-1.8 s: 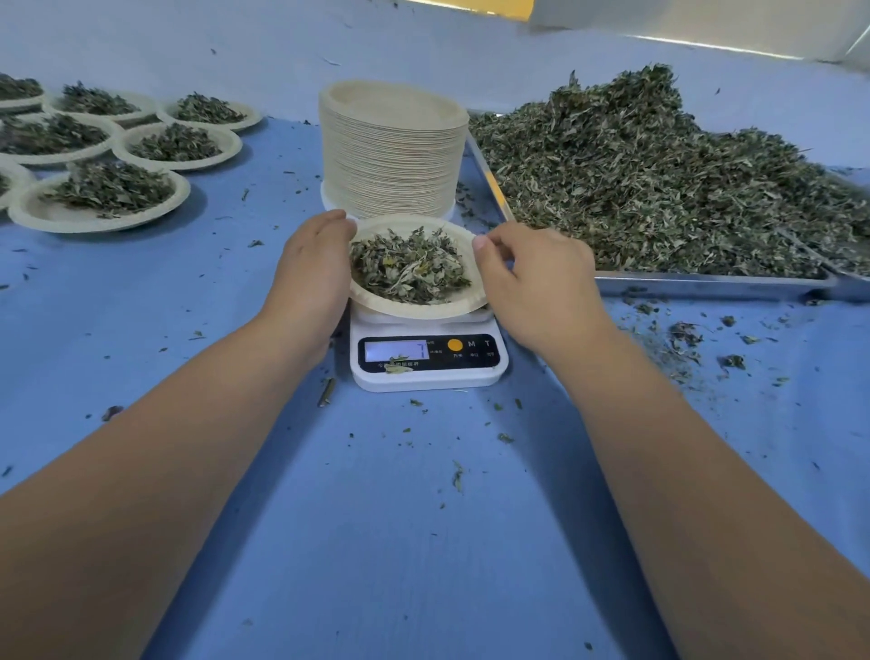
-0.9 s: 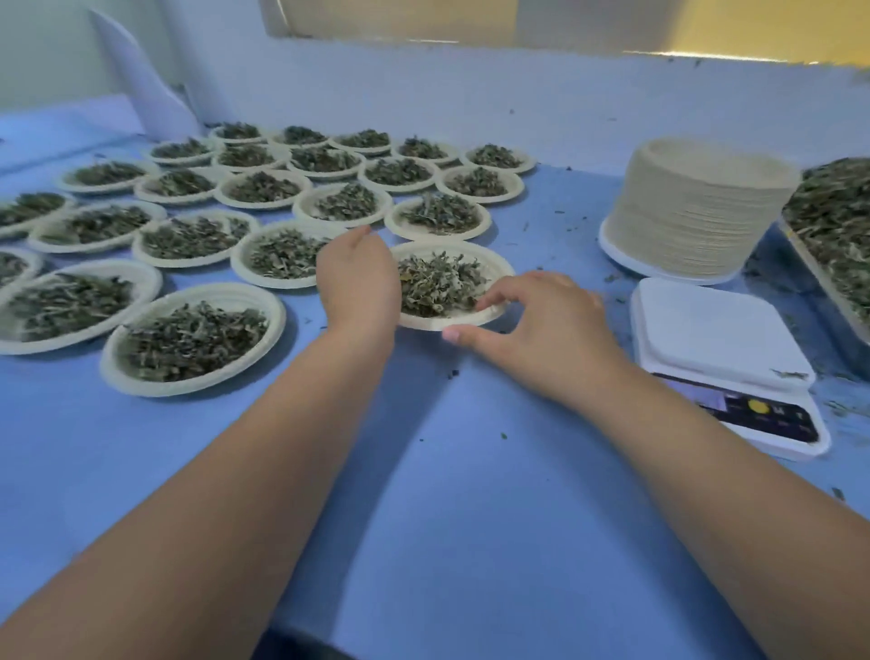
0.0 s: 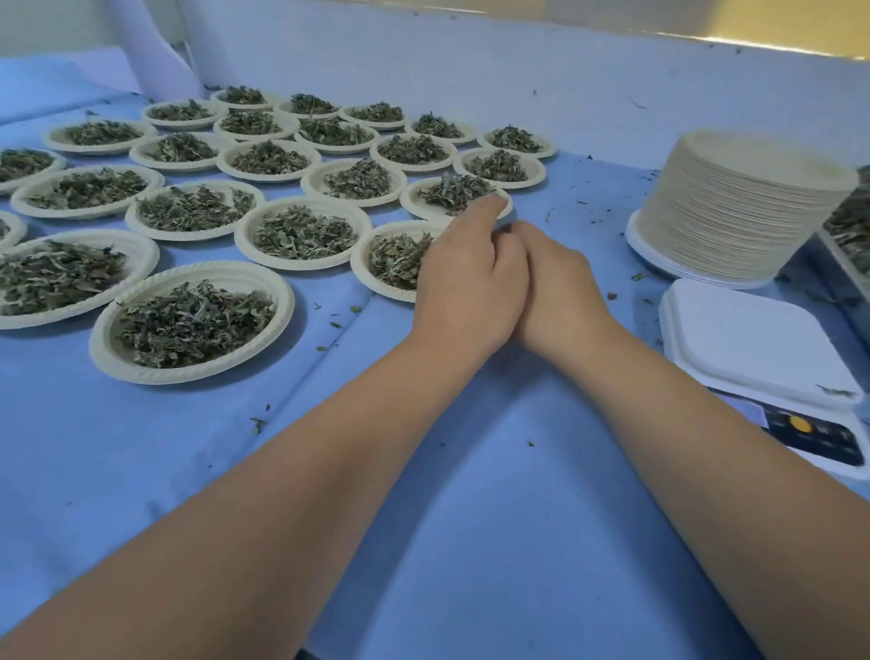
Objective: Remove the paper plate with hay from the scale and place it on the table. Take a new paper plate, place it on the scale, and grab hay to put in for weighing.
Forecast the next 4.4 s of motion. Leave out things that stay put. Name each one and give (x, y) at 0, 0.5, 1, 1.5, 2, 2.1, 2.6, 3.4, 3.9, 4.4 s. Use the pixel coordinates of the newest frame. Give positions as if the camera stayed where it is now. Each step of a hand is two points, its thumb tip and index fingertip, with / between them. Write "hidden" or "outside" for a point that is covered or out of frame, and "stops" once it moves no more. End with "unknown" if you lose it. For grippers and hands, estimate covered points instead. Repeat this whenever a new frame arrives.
beige paper plate: (768, 161) (768, 161) (768, 161) (797, 154) (810, 144) (810, 140) outside (767, 340) stops
left hand: (498, 235)/(500, 206) (769, 195)/(759, 191) (738, 200)/(756, 185) (762, 180)/(827, 161) (772, 150)/(796, 132) (776, 137)/(778, 133) (749, 229)/(780, 220) (617, 295)/(639, 277) (622, 278)/(650, 267) (625, 281)/(659, 270)
right hand: (486, 276)/(492, 260) (781, 283)/(780, 232) outside outside outside outside outside outside outside/(864, 298) (867, 311)/outside

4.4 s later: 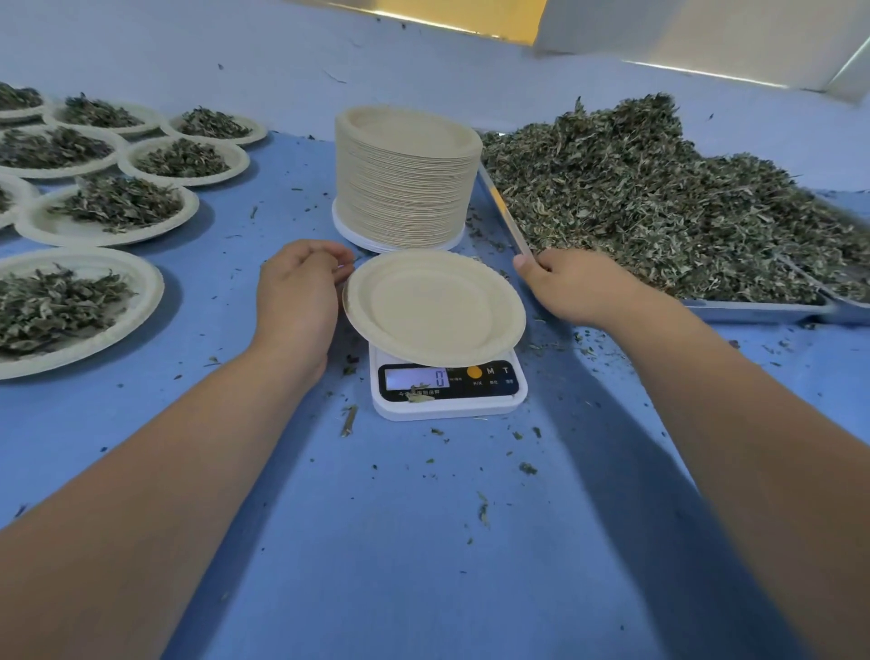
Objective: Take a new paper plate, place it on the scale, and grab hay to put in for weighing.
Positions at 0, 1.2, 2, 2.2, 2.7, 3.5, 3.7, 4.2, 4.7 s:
handful of hay: hidden (564, 239) (443, 304) stops
left hand: (320, 273)/(346, 256) (363, 280)/(378, 237) (346, 266)/(363, 243) (350, 268)/(367, 244) (358, 273)/(376, 249) (355, 273)/(374, 250) (348, 267)/(368, 249) stops
right hand: (516, 254)/(547, 292) (550, 211)/(565, 251) (416, 231)/(426, 254) (494, 216)/(481, 233) (528, 260)/(556, 290) (532, 254)/(565, 298) (539, 242)/(569, 284) (403, 189)/(433, 226) (490, 213)/(490, 248)

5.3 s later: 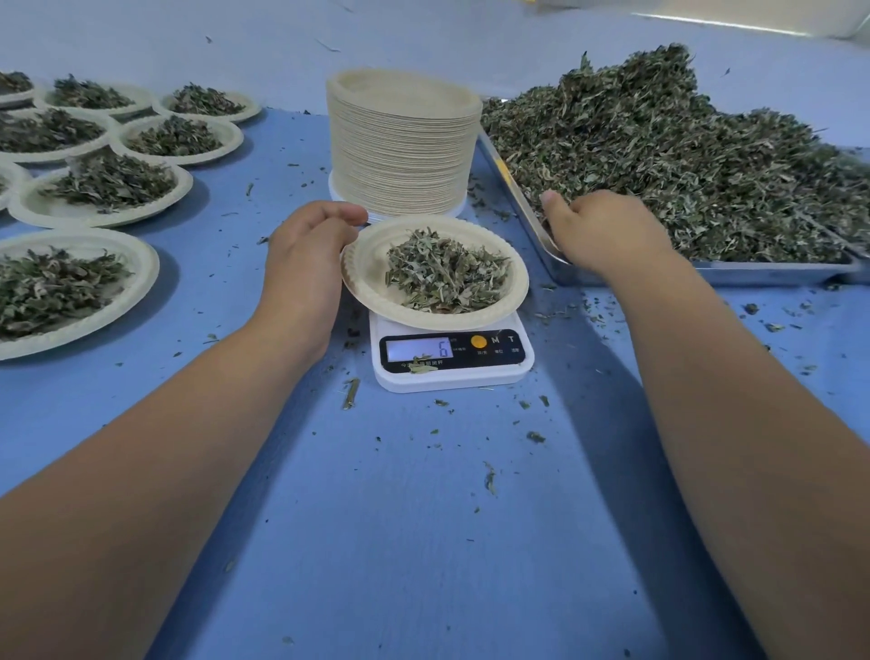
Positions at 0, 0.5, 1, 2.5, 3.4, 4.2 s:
left hand: (345, 241)/(368, 220) (346, 242)/(366, 219) (344, 240)/(364, 218) (348, 236)/(369, 218) (343, 237)/(369, 219) (362, 214)/(382, 223)
right hand: (548, 192)/(578, 245) (547, 204)/(574, 233) (554, 179)/(562, 198) (378, 134)/(388, 165) (544, 195)/(537, 208) (489, 244)/(485, 256)

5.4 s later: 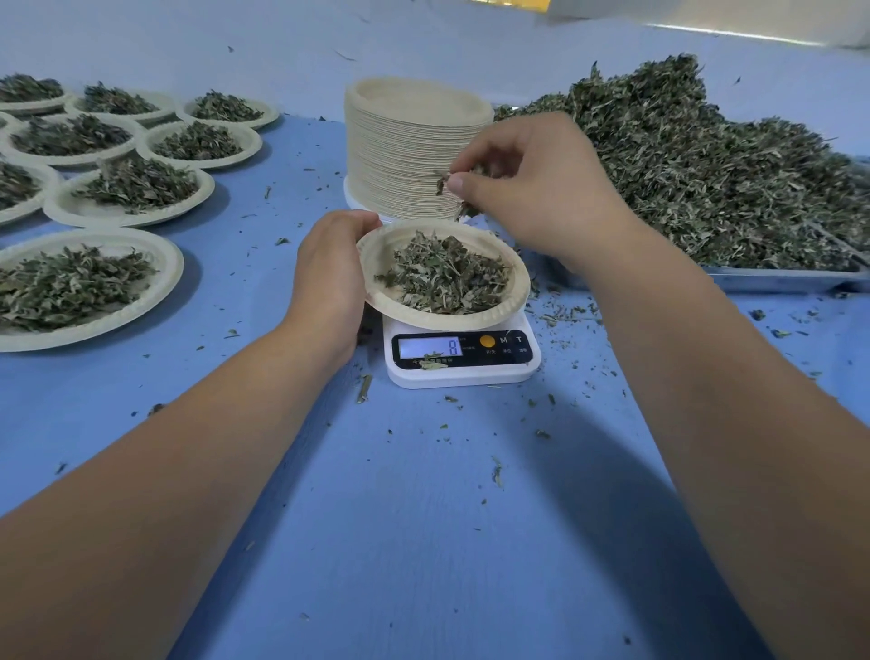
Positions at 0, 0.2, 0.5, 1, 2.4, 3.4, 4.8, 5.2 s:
pinch of hay: (459, 192) (555, 179) hidden hidden hidden hidden hidden hidden
pinch of hay: hidden hidden hidden (430, 255) (448, 197) hidden hidden hidden
left hand: (371, 221)/(390, 222) (369, 224)/(388, 224) (371, 223)/(389, 225) (356, 230)/(382, 222) (354, 230)/(383, 222) (361, 229)/(388, 220) (365, 226)/(383, 213) (356, 220)/(371, 209)
right hand: (450, 179)/(452, 178) (542, 161)/(542, 155) (577, 231)/(551, 209) (417, 266)/(409, 236) (452, 177)/(451, 175) (530, 245)/(517, 255) (538, 232)/(524, 244) (551, 239)/(539, 260)

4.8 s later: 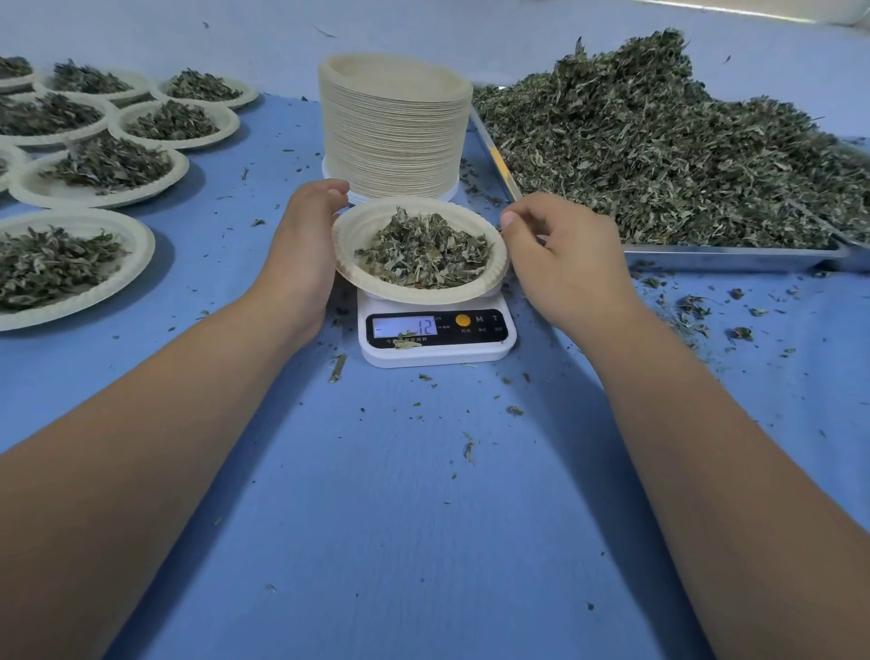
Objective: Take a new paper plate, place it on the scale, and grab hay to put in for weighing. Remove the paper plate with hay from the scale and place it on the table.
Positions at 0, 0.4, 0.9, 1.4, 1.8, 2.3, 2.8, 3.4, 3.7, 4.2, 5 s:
beige paper plate: (420, 249) (420, 249) (419, 249) (378, 234) (145, 301) (11, 399) outside stops
handful of hay: (424, 250) (424, 250) (423, 251) (378, 236) (143, 304) (25, 399) outside stops
left hand: (337, 203)/(357, 191) (328, 198)/(346, 188) (341, 196)/(355, 192) (278, 189)/(301, 182) outside outside outside (388, 171)/(381, 137) (387, 128)/(397, 65) (383, 108)/(393, 94) (385, 88)/(394, 73)
right hand: (513, 209)/(500, 222) (527, 216)/(515, 238) (513, 222)/(512, 254) (461, 208)/(456, 214) (215, 283)/(227, 280) (75, 399)/(83, 387) (108, 327)/(92, 334) (469, 197)/(454, 192) (531, 208)/(534, 201) (520, 226)/(530, 212) (520, 234)/(530, 211)

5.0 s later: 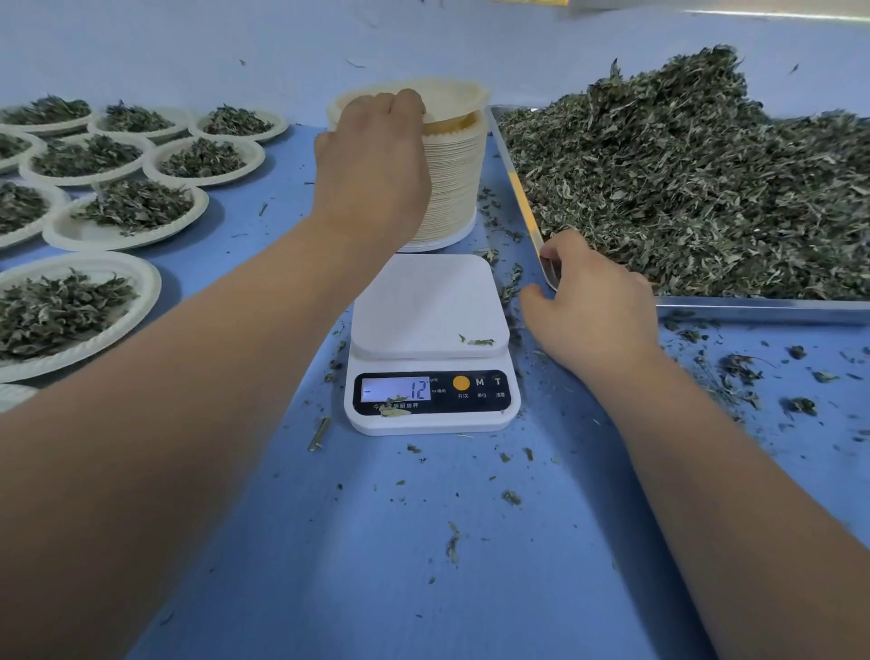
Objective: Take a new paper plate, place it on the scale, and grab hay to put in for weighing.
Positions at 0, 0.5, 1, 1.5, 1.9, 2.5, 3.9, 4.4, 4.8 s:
beige paper plate: (411, 103) (431, 103) (418, 249) (424, 288) stops
left hand: (389, 130)/(401, 113) (407, 102)/(424, 90) (340, 195)/(349, 156) (331, 274)/(341, 238) (313, 257)/(338, 240) (337, 247)/(366, 246) (311, 257)/(341, 242) stops
right hand: (534, 281)/(547, 255) (532, 270)/(548, 250) (500, 252)/(510, 210) (502, 262)/(489, 249) (536, 234)/(549, 234) (536, 223)/(580, 260) (540, 217)/(579, 271) (534, 243)/(571, 291) (560, 206)/(582, 257)

